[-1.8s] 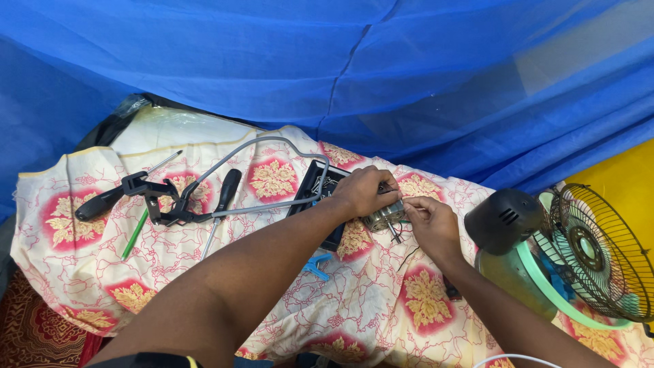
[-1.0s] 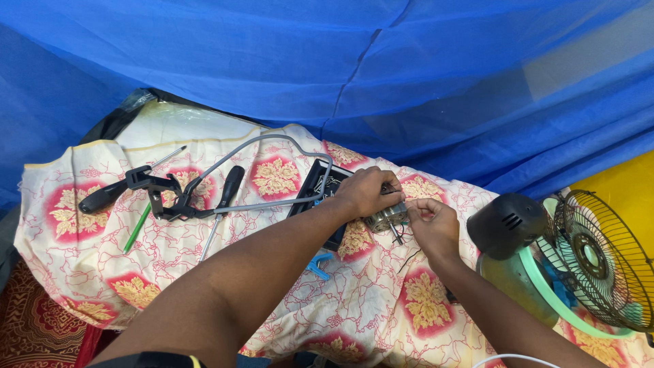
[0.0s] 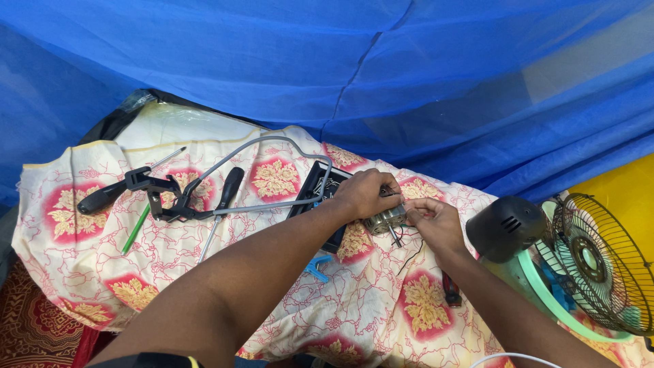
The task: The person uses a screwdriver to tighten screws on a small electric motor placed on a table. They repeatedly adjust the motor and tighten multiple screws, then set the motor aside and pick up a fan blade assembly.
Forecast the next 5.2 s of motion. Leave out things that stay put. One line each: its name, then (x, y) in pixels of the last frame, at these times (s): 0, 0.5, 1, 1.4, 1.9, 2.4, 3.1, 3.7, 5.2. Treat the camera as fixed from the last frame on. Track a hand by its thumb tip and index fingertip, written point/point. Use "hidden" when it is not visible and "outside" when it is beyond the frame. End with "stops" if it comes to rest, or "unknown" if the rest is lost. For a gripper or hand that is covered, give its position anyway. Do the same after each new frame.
small metal electric motor: (385, 217) (381, 219) (394, 211) (399, 201) (397, 200) (395, 201) stops
left hand: (401, 202)/(394, 194) (401, 210)/(388, 190) (409, 217)/(384, 183) (411, 213)/(392, 188) (410, 219)/(391, 188) (394, 209)/(390, 189) (394, 211)/(390, 194) (392, 213)/(388, 196) (394, 208)/(392, 192)
right hand: (408, 210)/(405, 207) (406, 214)/(404, 210) (406, 208)/(407, 207) (411, 204)/(411, 202) (411, 205)/(413, 202) (413, 207)/(418, 201) (413, 208)/(416, 205) (407, 207)/(409, 205) (394, 217)/(413, 196)

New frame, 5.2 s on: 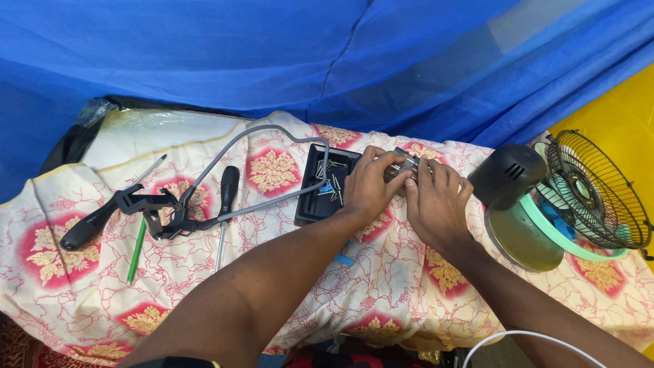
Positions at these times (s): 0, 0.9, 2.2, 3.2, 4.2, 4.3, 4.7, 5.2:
small metal electric motor: (404, 169) (405, 171) (405, 163) (401, 149) stops
red and black screwdriver: hidden hidden (446, 193) (452, 185) stops
left hand: (410, 175)/(403, 159) (407, 170)/(409, 151) (398, 153)/(409, 147) (414, 149)/(395, 133) (415, 158)/(398, 130) (420, 156)/(399, 130) stops
right hand: (410, 184)/(424, 159) (410, 185)/(429, 152) (447, 206)/(446, 197) (448, 191)/(452, 181) (446, 189)/(449, 175) (445, 191)/(448, 176) (445, 187)/(446, 170) (451, 187)/(453, 180)

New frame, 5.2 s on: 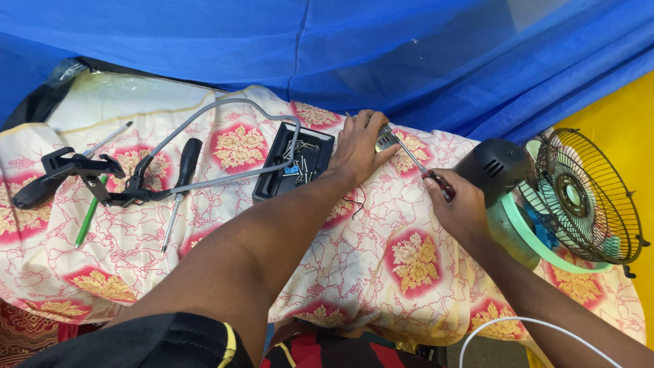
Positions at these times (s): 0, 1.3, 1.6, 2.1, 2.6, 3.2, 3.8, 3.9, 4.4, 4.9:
red and black screwdriver: (430, 175) (426, 185) (423, 190) (427, 185) (428, 182) (428, 178) stops
right hand: (428, 182)/(432, 175) (422, 196)/(431, 190) (428, 194)/(424, 210) (427, 193)/(426, 190) (426, 197)/(433, 192) (430, 189)/(431, 188) stops

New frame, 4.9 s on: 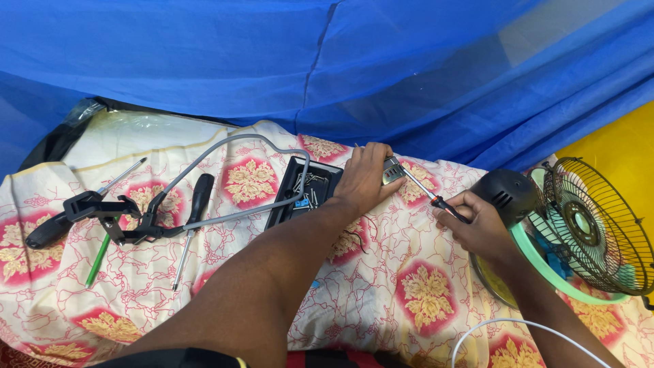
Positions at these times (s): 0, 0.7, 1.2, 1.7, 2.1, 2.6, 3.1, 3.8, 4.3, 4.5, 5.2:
red and black screwdriver: (437, 201) (435, 201) (437, 199) (438, 197) (437, 194) (438, 195) (439, 204) (440, 207) (430, 196) (431, 201) (423, 203)
right hand: (436, 213)/(442, 212) (435, 215)/(441, 207) (443, 199)/(437, 218) (443, 197)/(439, 217) (442, 206)/(439, 202) (437, 203)/(438, 196) (447, 194)/(437, 209) (445, 203)/(432, 218) (428, 202)/(427, 191) (436, 200)/(425, 196) (422, 209)/(421, 203)

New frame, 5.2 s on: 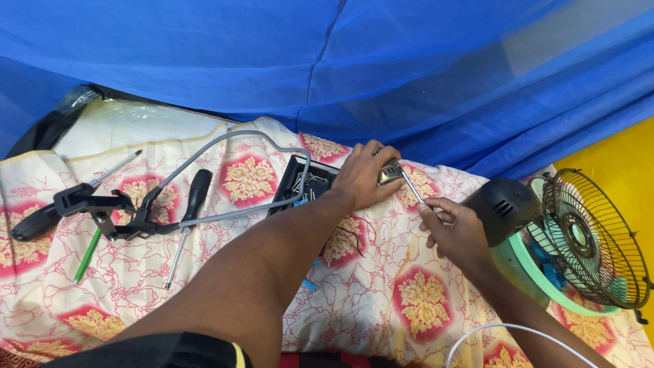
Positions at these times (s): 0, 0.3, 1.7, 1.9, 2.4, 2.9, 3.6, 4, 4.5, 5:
small metal electric motor: (387, 171) (390, 171) (389, 172) (390, 171) (389, 158) (421, 134) (427, 181) (417, 196) (401, 206) (400, 206)
red and black screwdriver: (423, 205) (435, 208) (435, 214) (428, 214) (439, 228) (431, 243) (417, 250) stops
left hand: (400, 184)/(398, 158) (401, 184)/(399, 159) (397, 186)/(397, 159) (396, 186)/(389, 139) (402, 172)/(376, 138) (428, 154)/(406, 109) (432, 214)/(416, 147) (412, 219)/(410, 168) (396, 228)/(388, 183) (322, 164)/(318, 152)
right hand: (421, 212)/(420, 206) (420, 213)/(428, 202) (426, 206)/(419, 195) (424, 209)/(421, 201) (433, 237)/(443, 219) (431, 222)/(443, 216) (419, 204)/(450, 170) (413, 221)/(438, 188) (396, 230)/(427, 195) (400, 230)/(428, 193)

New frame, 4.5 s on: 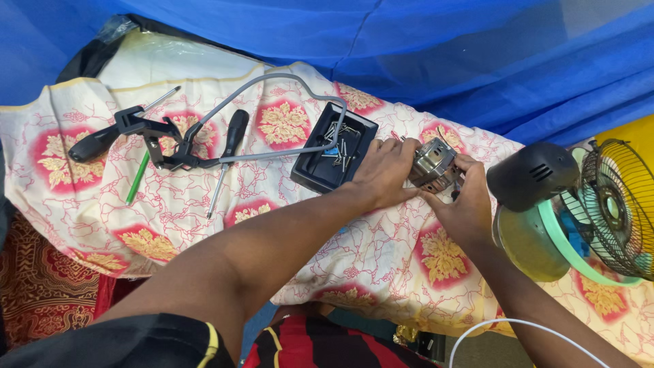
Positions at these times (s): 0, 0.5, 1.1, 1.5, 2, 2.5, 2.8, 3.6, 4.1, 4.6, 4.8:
small metal electric motor: (433, 166) (431, 166) (431, 164) (429, 165) (419, 163) stops
gray gooseneck phone holder with black clamps: (221, 135) (221, 135) (221, 135) (221, 135) (221, 135) (221, 135) (221, 135) (200, 116) stops
left hand: (418, 193)/(416, 146) (349, 121)/(346, 108) (352, 128)/(350, 113) (363, 132)/(352, 112) (419, 147)/(402, 147) (332, 118)/(323, 110) (343, 128)/(328, 99) (342, 106)/(345, 102) (345, 134)/(355, 132) (351, 139)/(346, 110) (347, 131)/(347, 109)
right hand: (419, 194)/(457, 161) (423, 195)/(458, 159) (424, 194)/(460, 157) (431, 188)/(461, 156) (410, 154)/(419, 138) (426, 149)/(423, 148) (423, 151)/(422, 150) (422, 160)/(422, 159) stops

